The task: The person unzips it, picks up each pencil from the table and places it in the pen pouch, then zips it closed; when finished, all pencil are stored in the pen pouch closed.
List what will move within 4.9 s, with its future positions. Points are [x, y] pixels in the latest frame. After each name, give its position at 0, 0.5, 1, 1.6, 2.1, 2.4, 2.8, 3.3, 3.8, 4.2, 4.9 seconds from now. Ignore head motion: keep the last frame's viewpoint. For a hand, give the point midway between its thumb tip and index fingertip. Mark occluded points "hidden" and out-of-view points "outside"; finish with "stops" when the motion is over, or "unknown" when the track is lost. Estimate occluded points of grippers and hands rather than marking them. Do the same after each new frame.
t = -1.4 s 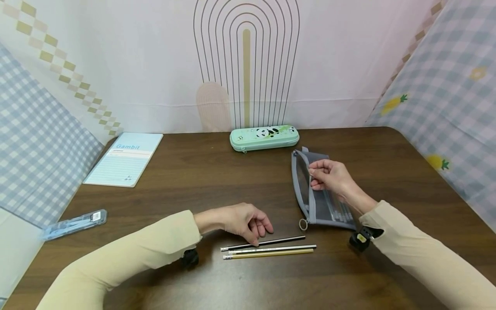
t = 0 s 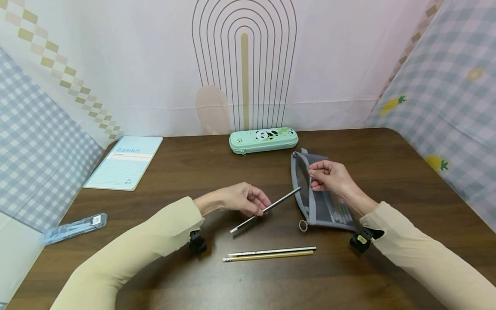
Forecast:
black pencil: [266, 210] [288, 190] [304, 188] hidden hidden hidden hidden hidden hidden hidden hidden
black and white pencil: [272, 251] [272, 251] [272, 251] [272, 251] [272, 251] [272, 251] [272, 251] [273, 251] [271, 249] [268, 224] [288, 184]
left hand: [267, 211] [291, 185] [306, 181] [307, 185] [287, 212] [274, 235] [273, 246] [271, 251] [268, 251] [265, 226] [291, 183]

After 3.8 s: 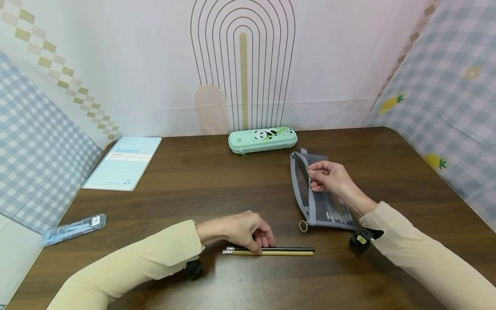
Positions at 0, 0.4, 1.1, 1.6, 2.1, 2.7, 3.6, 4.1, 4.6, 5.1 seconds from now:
black and white pencil: [270, 249] [267, 224] [287, 184] [301, 188] hidden hidden hidden hidden hidden hidden
gold pencil: [268, 253] [268, 253] [268, 253] [268, 253] [268, 253] [268, 253] [268, 253] [268, 255] [265, 221] [276, 198]
left hand: [268, 251] [264, 226] [290, 182] [304, 184] [309, 183] [293, 208] [270, 253] [265, 251] [264, 222] [282, 195]

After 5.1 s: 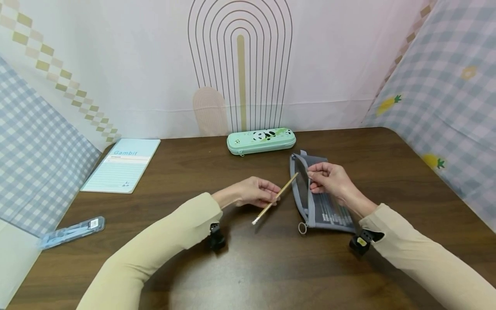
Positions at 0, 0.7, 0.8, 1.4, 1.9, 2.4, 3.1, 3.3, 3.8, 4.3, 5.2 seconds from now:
gray mesh pen pouch: [321, 196] [321, 196] [321, 196] [323, 196] [313, 198] [308, 201] [274, 185] [272, 185] [266, 186] stops
gold pencil: [275, 199] [306, 192] [307, 193] hidden hidden hidden hidden hidden hidden hidden hidden
left hand: [280, 196] [308, 184] [309, 184] [294, 179] [270, 164] [270, 179] [237, 180] [233, 182] [227, 186] [223, 183] [309, 219]
right hand: [310, 172] [309, 172] [310, 172] [310, 174] [302, 187] [300, 196] [322, 191] [316, 189] [307, 187] [304, 188] [304, 190]

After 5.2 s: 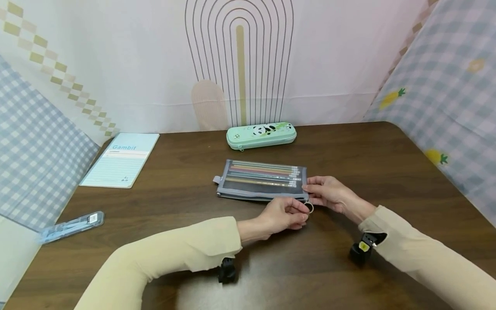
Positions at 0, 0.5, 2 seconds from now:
left hand: [309, 215] [302, 205] [225, 203]
right hand: [304, 186] [303, 185] [314, 179]

